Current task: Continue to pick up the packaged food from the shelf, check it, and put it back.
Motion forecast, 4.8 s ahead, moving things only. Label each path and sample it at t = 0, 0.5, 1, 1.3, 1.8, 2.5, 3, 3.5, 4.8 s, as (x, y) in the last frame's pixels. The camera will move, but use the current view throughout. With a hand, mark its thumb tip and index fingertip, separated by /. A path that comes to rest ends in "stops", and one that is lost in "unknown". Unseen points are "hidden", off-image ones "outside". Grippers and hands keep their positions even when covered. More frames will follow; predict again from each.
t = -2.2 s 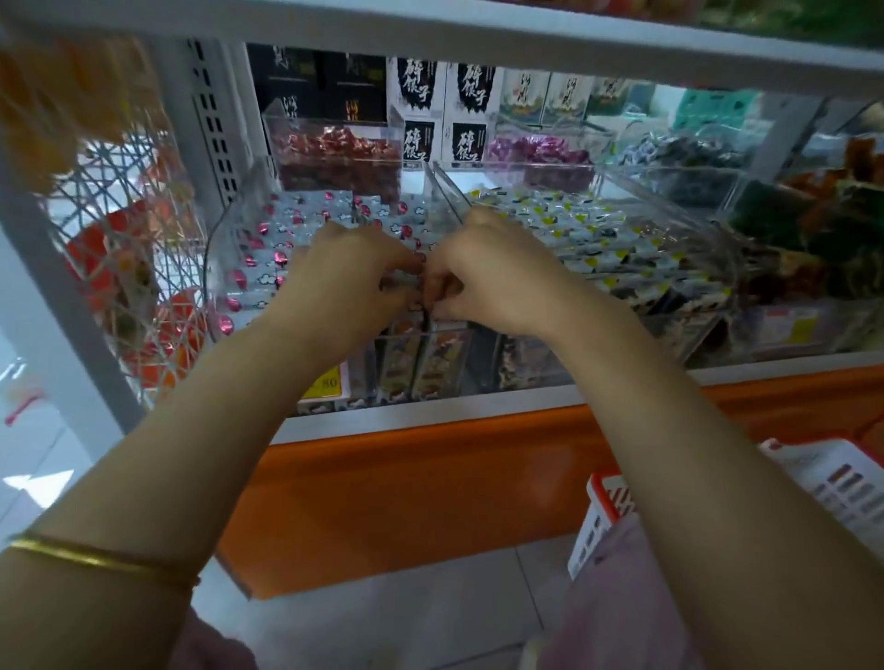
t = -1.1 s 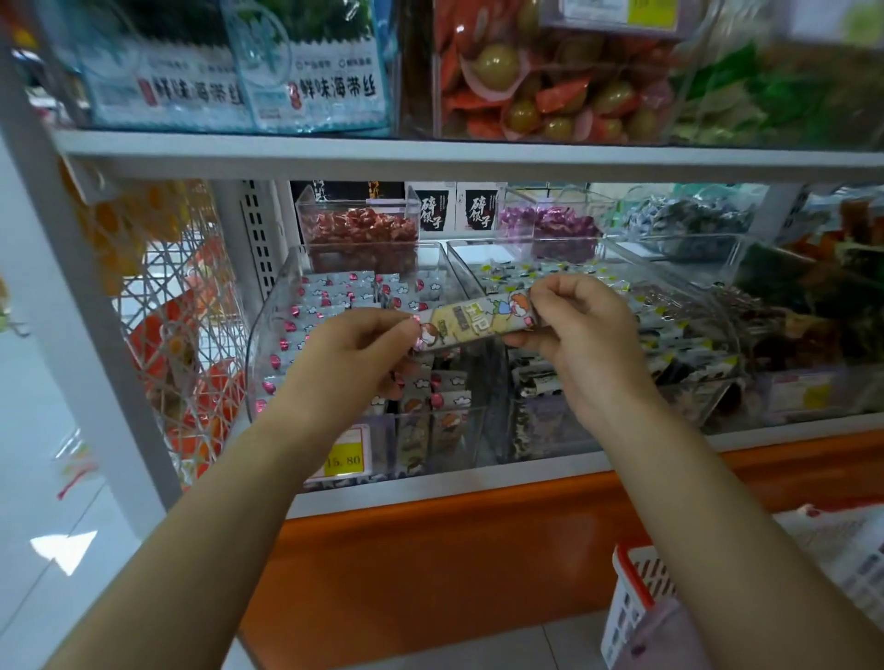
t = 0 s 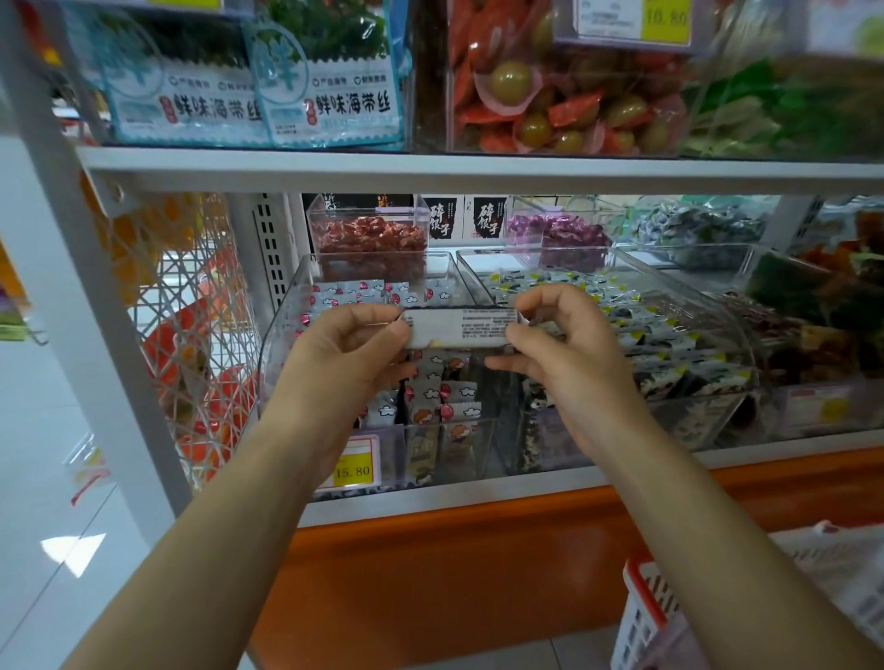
small cartoon-printed snack bar packet: (460, 329) (471, 348) (449, 370) (464, 362) (470, 337) (510, 353) (464, 431) hidden hidden
small cartoon-printed snack bar packet: hidden hidden hidden hidden hidden hidden hidden (466, 377) (450, 316)
left hand: (402, 322)/(408, 314) (423, 346)/(430, 315) (414, 331)/(410, 364) (431, 352)/(432, 333) (420, 326)/(418, 307) (419, 382)/(452, 367) (404, 378)/(456, 367) (397, 379)/(445, 333) (383, 301)/(388, 321)
right hand: (507, 325)/(508, 308) (505, 316)/(504, 338) (479, 333)/(478, 344) (490, 327)/(488, 351) (497, 344)/(497, 305) (525, 311)/(537, 316) (446, 394)/(453, 400) (457, 366)/(461, 359) (508, 305)/(505, 314)

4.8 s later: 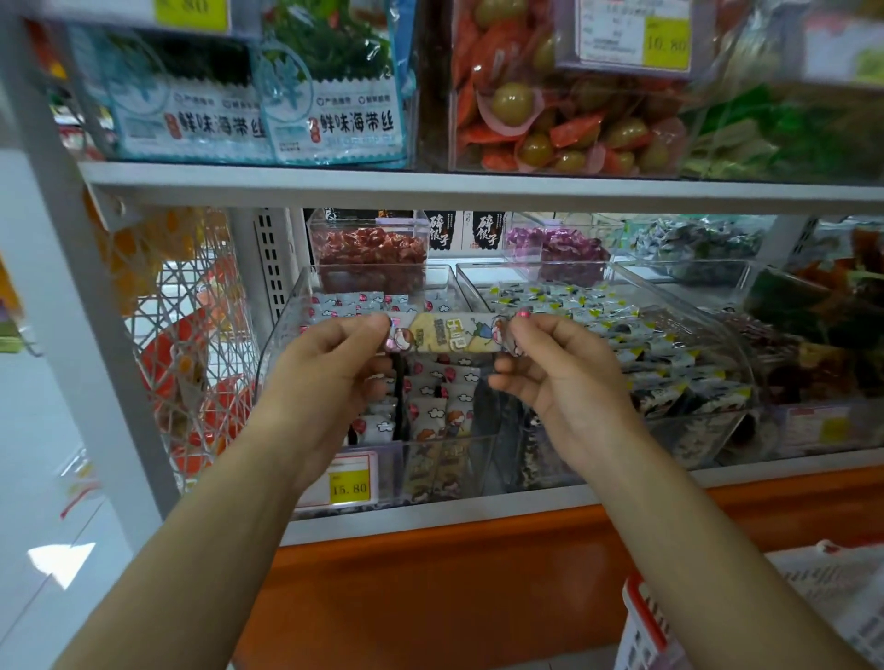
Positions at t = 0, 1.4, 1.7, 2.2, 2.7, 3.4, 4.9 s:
small cartoon-printed snack bar packet: (450, 333) (458, 369) (464, 336) (512, 335) (521, 345) (498, 371) hidden
left hand: (384, 316)/(388, 337) (425, 341)/(442, 351) (410, 317)/(433, 334) (459, 391)/(453, 364) (458, 380)/(451, 389) (439, 371)/(445, 377) (435, 389)/(413, 404)
right hand: (508, 322)/(505, 331) (482, 332)/(479, 347) (476, 344)/(489, 300) (520, 317)/(550, 301) (521, 318)/(540, 303) (495, 349)/(514, 324) (466, 343)/(466, 346)

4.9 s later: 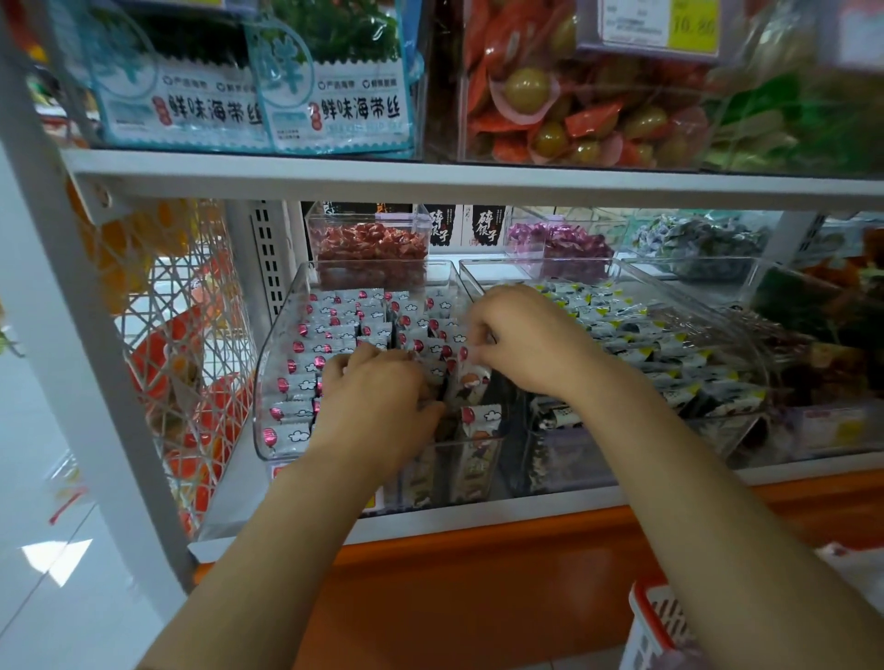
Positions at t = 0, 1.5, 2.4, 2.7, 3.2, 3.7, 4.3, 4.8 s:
small cartoon-printed snack bar packet: (472, 376) (473, 336) (476, 337) (525, 338) (508, 350) (472, 382) hidden hidden
small cartoon-printed snack bar packet: hidden hidden hidden hidden hidden hidden (473, 351) (490, 332)
left hand: (440, 391)/(418, 408) (421, 319)/(424, 328) (426, 315)/(425, 332) (470, 387)/(464, 395) (476, 407)/(448, 367) (468, 409)/(452, 367) (471, 400)/(451, 378) (425, 334)/(434, 333)
right hand: (472, 343)/(473, 346) (519, 324)/(515, 315) (499, 333)/(504, 293) (542, 301)/(558, 305) (506, 321)/(528, 303) (464, 350)/(460, 361) (471, 294)/(471, 298) (553, 305)/(545, 310)

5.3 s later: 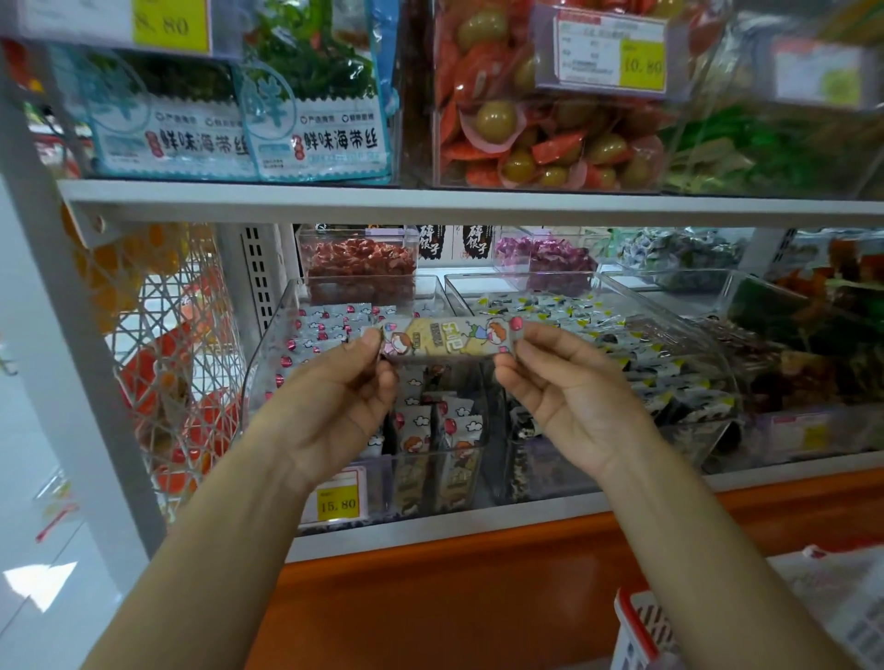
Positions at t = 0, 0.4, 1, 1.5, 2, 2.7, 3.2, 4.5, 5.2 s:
small cartoon-printed snack bar packet: (445, 337) (455, 363) (458, 378) (512, 332) (496, 342) (454, 368) hidden hidden hidden
small cartoon-printed snack bar packet: hidden hidden hidden hidden hidden hidden (442, 363) (446, 341) (458, 355)
left hand: (382, 331)/(383, 343) (410, 351)/(391, 355) (421, 354)/(424, 375) (417, 363)/(433, 363) (413, 384)/(444, 395) (390, 399)/(451, 399) (368, 363)/(407, 365) (389, 337)/(399, 334) (420, 350)/(440, 358)
right hand: (512, 348)/(511, 328) (496, 344)/(510, 362) (486, 341)/(486, 358) (530, 316)/(544, 304) (495, 323)/(512, 306) (433, 367)/(434, 324) (430, 354)/(427, 344) (510, 331)/(503, 331) (490, 339)/(502, 349)

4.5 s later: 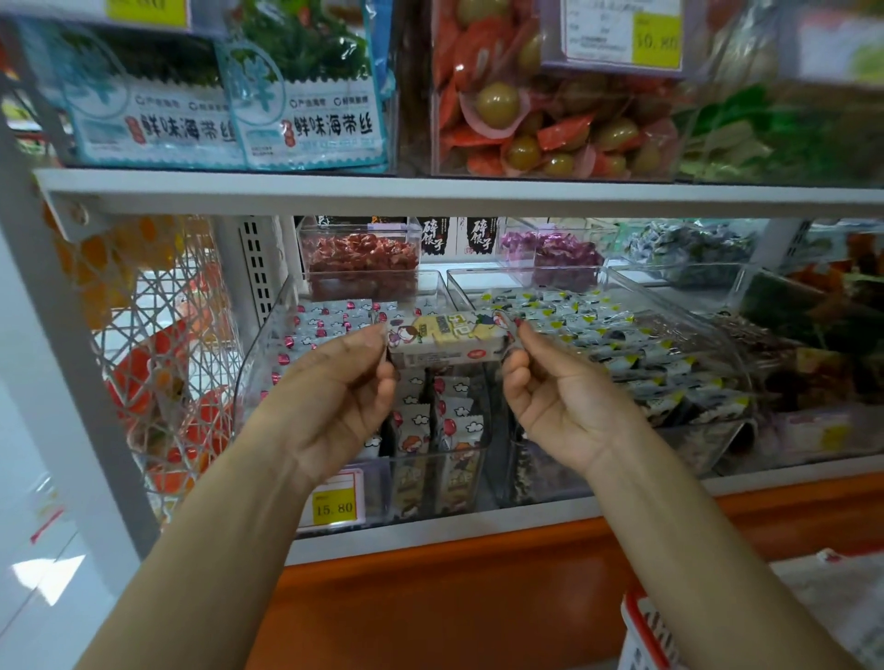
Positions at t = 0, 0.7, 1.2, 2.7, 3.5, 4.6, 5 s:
small cartoon-printed snack bar packet: (446, 338) (459, 353) (468, 372) hidden hidden hidden hidden
small cartoon-printed snack bar packet: hidden hidden hidden (443, 352) (451, 318) (448, 344) (459, 354)
left hand: (387, 334)/(397, 331) (419, 348)/(440, 356) (432, 362)/(446, 346) (403, 368)/(419, 363) (375, 337)/(383, 313) (391, 314)/(401, 338) (421, 355)/(417, 323)
right hand: (513, 328)/(506, 328) (492, 336)/(505, 347) (494, 331)/(500, 355) (437, 332)/(441, 339) (474, 271)/(482, 270) (507, 327)/(506, 343) (487, 338)/(483, 339)

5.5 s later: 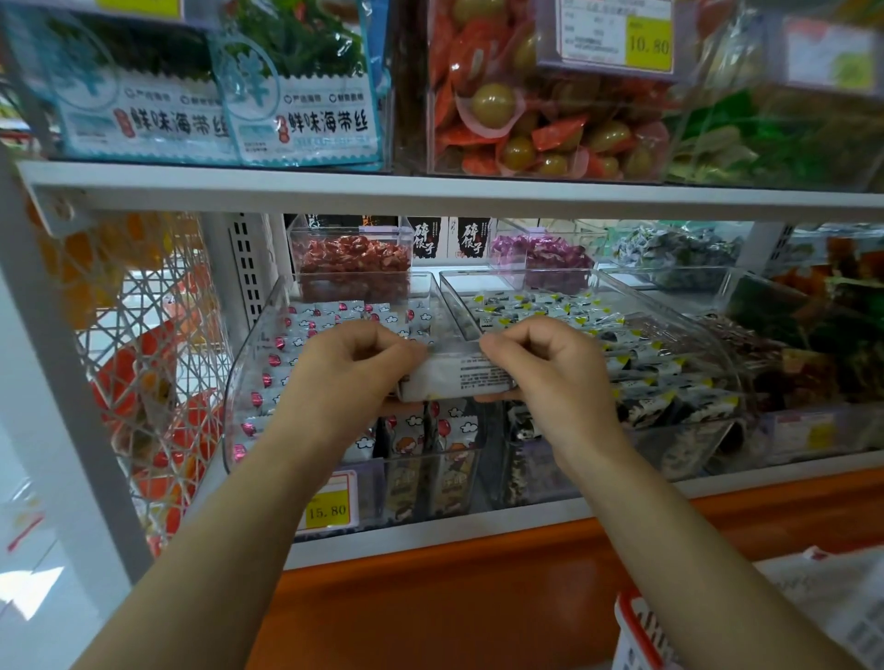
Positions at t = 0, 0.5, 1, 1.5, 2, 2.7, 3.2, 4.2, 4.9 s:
small cartoon-printed snack bar packet: (453, 373) (449, 335) (454, 307) (443, 354) hidden hidden hidden hidden hidden
small cartoon-printed snack bar packet: hidden hidden hidden hidden (431, 340) (458, 308) (438, 342) (447, 357) (446, 374)
left hand: (419, 343)/(416, 368) (384, 305)/(405, 330) (429, 364)/(429, 341) (404, 374)/(408, 369) (408, 370)/(410, 348) (373, 325)/(369, 293) (375, 347)/(373, 349) (413, 361)/(403, 319) (410, 342)/(422, 360)
right hand: (482, 334)/(487, 361) (476, 339)/(475, 302) (449, 292)/(462, 275) (424, 342)/(429, 346) (425, 325)/(420, 325) (492, 279)/(501, 285) (509, 333)/(491, 336) (481, 337)/(484, 329) (475, 336)/(472, 343)

